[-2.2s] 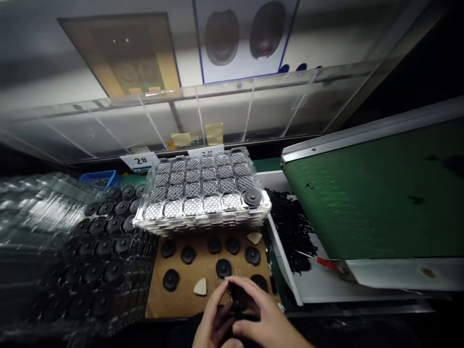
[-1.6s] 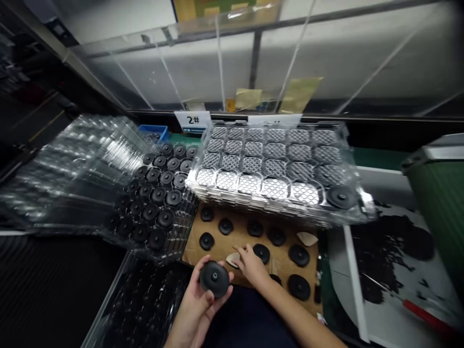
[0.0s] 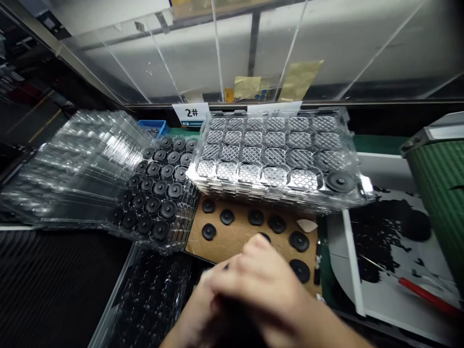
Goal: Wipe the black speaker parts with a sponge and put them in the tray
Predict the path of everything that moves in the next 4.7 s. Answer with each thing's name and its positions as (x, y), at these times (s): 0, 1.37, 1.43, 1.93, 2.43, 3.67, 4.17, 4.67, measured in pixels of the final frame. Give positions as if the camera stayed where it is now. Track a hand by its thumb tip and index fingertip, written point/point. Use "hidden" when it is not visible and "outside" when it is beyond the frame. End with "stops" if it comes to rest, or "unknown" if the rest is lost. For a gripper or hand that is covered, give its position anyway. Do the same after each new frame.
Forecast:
black speaker part: hidden (254, 293) (254, 290) (245, 277) (239, 265) (225, 284) (223, 281) (250, 284)
cream wedge sponge: hidden (283, 245) (285, 256) (267, 251) (245, 244) (223, 270) (240, 254) (247, 255)
right hand: (239, 277)/(219, 267) (289, 237)/(272, 229) (290, 243)/(275, 236) (283, 283)/(255, 278) (258, 256)/(241, 250) (246, 260)/(228, 261) (237, 252)/(235, 246) (281, 276)/(270, 263)

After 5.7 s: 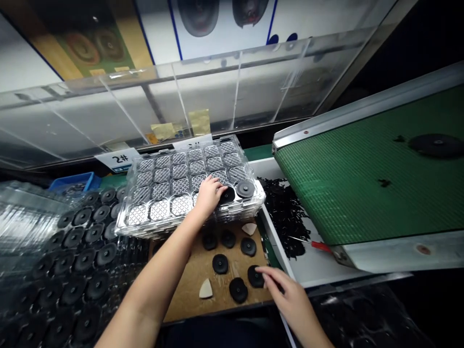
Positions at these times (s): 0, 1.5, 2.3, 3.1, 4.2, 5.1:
black speaker part: hidden (218, 283) outside (148, 337) outside (161, 330)
cream wedge sponge: (206, 289) hidden hidden (122, 328) outside outside
left hand: (227, 186)/(226, 181) (221, 324)/(203, 262) outside/(101, 330) (130, 341)/(149, 296) outside/(157, 318) outside/(162, 301)
right hand: (265, 274)/(256, 271) (229, 260)/(205, 270) (192, 302)/(191, 294) (155, 320)/(142, 309) (135, 340)/outside outside

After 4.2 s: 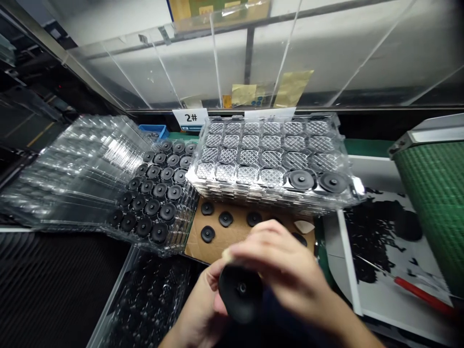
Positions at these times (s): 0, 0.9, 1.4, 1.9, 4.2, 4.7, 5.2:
black speaker part: (241, 290) (246, 267) (242, 284) (248, 300) (223, 275) (223, 299) (217, 292)
cream wedge sponge: (228, 255) (229, 268) (247, 265) (254, 251) (236, 289) (204, 292) (235, 257)
left hand: (230, 297)/(248, 258) (241, 278)/(241, 247) (236, 288)/(240, 253) (239, 313)/(255, 267) (213, 282)/(224, 248) (211, 297)/(232, 267) (189, 293)/(213, 256)
right hand: (255, 267)/(232, 262) (261, 289)/(245, 270) (266, 295)/(242, 278) (271, 266)/(251, 259) (245, 284)/(223, 277) (231, 269)/(212, 266) (228, 252)/(228, 245)

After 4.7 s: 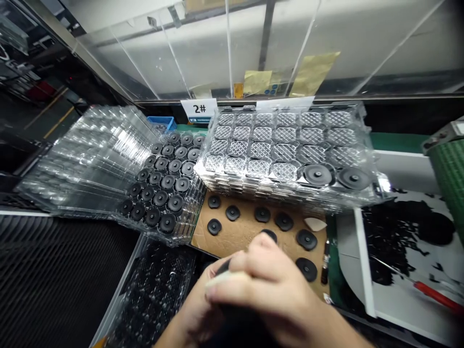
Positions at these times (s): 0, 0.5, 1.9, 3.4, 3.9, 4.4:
black speaker part: (233, 290) (227, 283) (280, 220) (286, 169) stops
black speaker part: hidden hidden hidden (369, 258) (255, 250) (223, 244)
cream wedge sponge: (216, 282) (242, 250) (249, 247) stops
left hand: (224, 288)/(244, 260) (201, 282)/(225, 248) (281, 220)/(275, 224) (326, 226)/(334, 240) (242, 248)/(254, 237) (212, 247)/(218, 228)
right hand: (245, 262)/(224, 258) (236, 244)/(235, 238) (337, 284)/(314, 266) (373, 262)/(382, 243) (266, 243)/(259, 236) (242, 242)/(243, 240)

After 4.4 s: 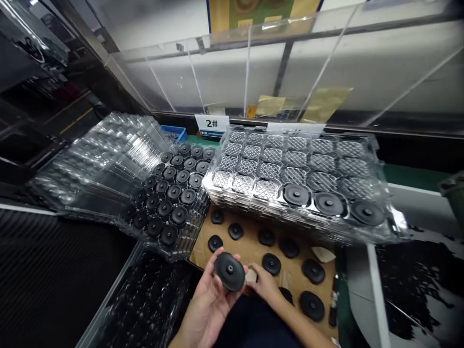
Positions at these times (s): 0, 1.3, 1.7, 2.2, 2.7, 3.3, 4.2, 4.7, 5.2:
black speaker part: (230, 271) (298, 344) (278, 302) (273, 301) (281, 305) (293, 310) (266, 304) (281, 318) (279, 333)
cream wedge sponge: (251, 276) hidden (305, 291) (280, 281) (278, 279) (298, 312) outside (271, 331) (288, 277)
left hand: (219, 273)/(224, 251) (304, 338)/(303, 293) (272, 298)/(274, 266) (280, 300)/(276, 267) unknown
right hand: (245, 266)/(246, 263) (316, 308)/(280, 286) (312, 286)/(298, 273) (302, 311)/(276, 284) (310, 296)/(281, 291) outside/(307, 324) (290, 336)/(264, 315) outside/(279, 341) (315, 300)/(285, 282)

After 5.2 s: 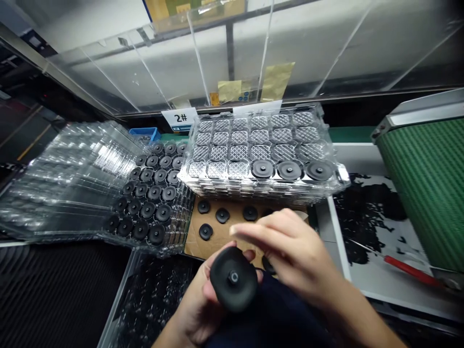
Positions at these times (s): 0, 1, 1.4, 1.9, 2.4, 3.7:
black speaker part: (233, 278) (230, 269) (229, 265) (214, 252) (202, 250) (186, 283)
cream wedge sponge: (236, 233) (222, 244) (273, 258) (257, 258) (234, 255) hidden
right hand: (257, 244)/(236, 238) (242, 266)/(222, 260) (275, 255)/(265, 243) (258, 262)/(244, 247) (230, 250)/(229, 246) unknown

